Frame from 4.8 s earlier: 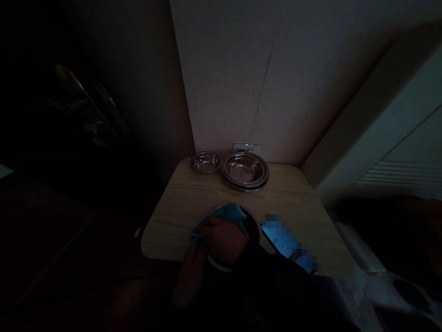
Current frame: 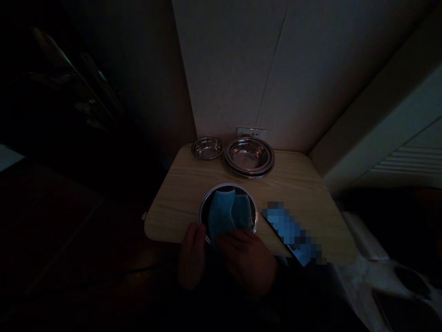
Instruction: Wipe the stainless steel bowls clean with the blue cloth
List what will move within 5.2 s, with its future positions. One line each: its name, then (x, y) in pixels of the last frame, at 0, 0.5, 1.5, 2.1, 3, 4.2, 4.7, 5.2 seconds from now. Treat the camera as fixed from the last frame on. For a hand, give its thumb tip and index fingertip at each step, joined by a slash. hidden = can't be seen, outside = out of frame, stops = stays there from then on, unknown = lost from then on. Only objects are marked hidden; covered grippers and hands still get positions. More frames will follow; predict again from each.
blue cloth: (228, 213) (224, 204) (223, 204) (241, 207) (231, 203) (212, 203) (221, 211) (224, 217)
medium stainless steel bowl: (228, 217) (224, 211) (223, 215) (224, 214) (225, 215) (217, 211) (219, 213) (220, 216)
left hand: (206, 224)/(205, 236) (206, 231)/(207, 235) (205, 229)/(206, 234) (209, 230)/(207, 239) (208, 227)/(208, 232) (188, 222)/(205, 223) (198, 230)/(200, 227) (198, 228)/(201, 237)
right hand: (224, 254)/(215, 245) (215, 233)/(203, 222) (220, 233)/(206, 234) (225, 230)/(226, 236) (228, 228)/(219, 232) (201, 233)/(195, 225) (209, 244)/(206, 240) (228, 250)/(221, 245)

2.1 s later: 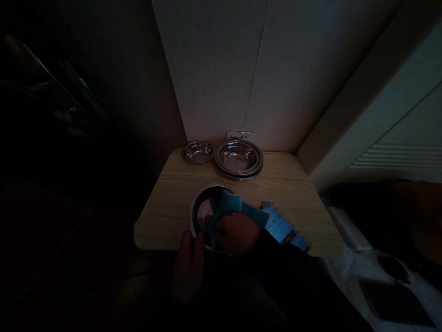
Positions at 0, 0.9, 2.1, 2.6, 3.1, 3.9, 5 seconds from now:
blue cloth: (233, 209) (223, 206) (203, 207) (213, 215) (216, 220) (211, 224) (216, 225)
left hand: (201, 235)/(200, 244) (200, 232)/(201, 237) (180, 228)/(198, 228) (191, 236)/(193, 232) (190, 233)/(194, 242) (184, 226)/(186, 238) (188, 231)/(192, 240)
right hand: (218, 233)/(219, 239) (221, 231)/(213, 236) (193, 239)/(187, 230) (202, 249)/(198, 246) (220, 254)/(214, 249) (205, 259)/(198, 252) (215, 260)/(211, 257)

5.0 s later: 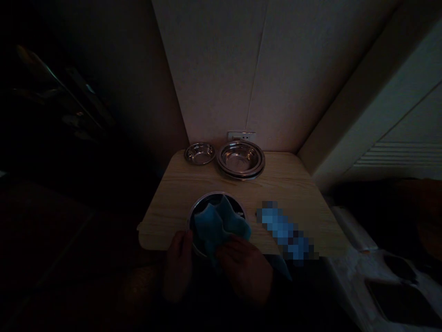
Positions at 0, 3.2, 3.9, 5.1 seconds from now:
blue cloth: (219, 226) hidden (240, 219) (232, 143)
medium stainless steel bowl: (218, 224) (208, 218) (180, 192) (204, 194)
left hand: (191, 232)/(195, 241) (190, 229)/(190, 216) (167, 202)/(167, 197) (173, 161)/(179, 165)

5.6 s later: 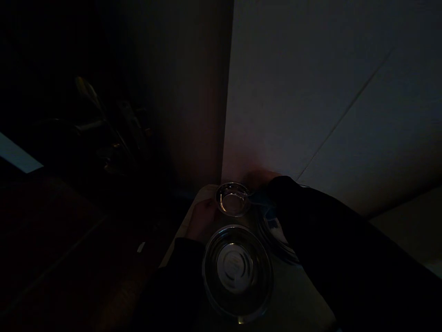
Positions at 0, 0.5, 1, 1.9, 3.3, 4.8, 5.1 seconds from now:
blue cloth: (262, 200) (266, 202) (302, 262) (293, 297) outside outside (418, 318)
medium stainless steel bowl: (237, 271) (237, 271) (237, 271) (237, 278) (249, 292) (365, 269) (386, 285)
small stainless steel bowl: (233, 199) (222, 195) (236, 242) (237, 268) (250, 282) (363, 262) (380, 275)
left hand: (219, 200)/(221, 206) (206, 199)/(206, 198) (206, 240)/(210, 236) (211, 259)/(212, 257) (226, 275)/(224, 265) (342, 282)/(341, 287) (274, 245)/(278, 252)
right hand: (243, 186)/(243, 182) (243, 181)/(247, 185) (268, 223)/(269, 231) (262, 255)/(262, 249) (283, 275)/(288, 285) (408, 281)/(399, 285) (379, 251)/(362, 240)

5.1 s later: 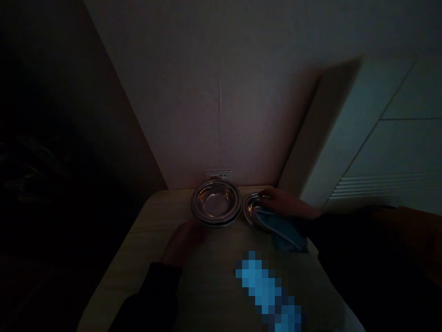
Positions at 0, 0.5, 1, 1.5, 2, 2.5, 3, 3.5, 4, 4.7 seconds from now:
blue cloth: (282, 230) (237, 216) (241, 214) (247, 215) (256, 222) (248, 268) (224, 305) (221, 306) (173, 275) (174, 292)
wide stainless steel bowl: (216, 200) (216, 200) (201, 202) (198, 201) (190, 192) (164, 258) (154, 292) (158, 294) (164, 298) (169, 306)
left hand: (200, 220)/(203, 224) (183, 213)/(187, 213) unknown
right hand: (261, 199)/(258, 197) (220, 197)/(221, 197) (223, 190)/(224, 189) (233, 188)/(230, 186) (241, 191)/(238, 189) (256, 227)/(250, 215) (243, 286)/(244, 262) (234, 299)/(250, 266) (176, 295)/(172, 271) (169, 320)/(154, 319)

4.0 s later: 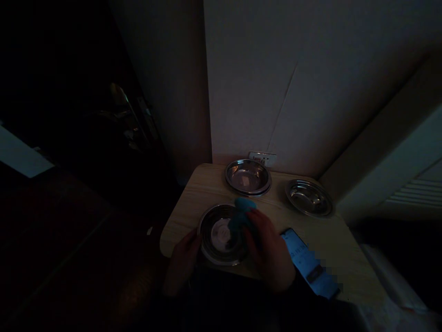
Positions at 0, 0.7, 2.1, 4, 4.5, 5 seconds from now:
blue cloth: (242, 217) (227, 236) (240, 227) (231, 229) (239, 248) (240, 251)
wide stainless steel bowl: (224, 235) (232, 240) (237, 233) hidden (229, 230) (229, 231)
left hand: (202, 232)/(205, 227) (208, 237)/(209, 227) (216, 237)/(214, 227) unknown
right hand: (245, 230)/(242, 214) (225, 252)/(213, 249) (232, 221)/(229, 223) (215, 243)/(213, 229) (221, 264)/(215, 253) (222, 267)/(215, 257)

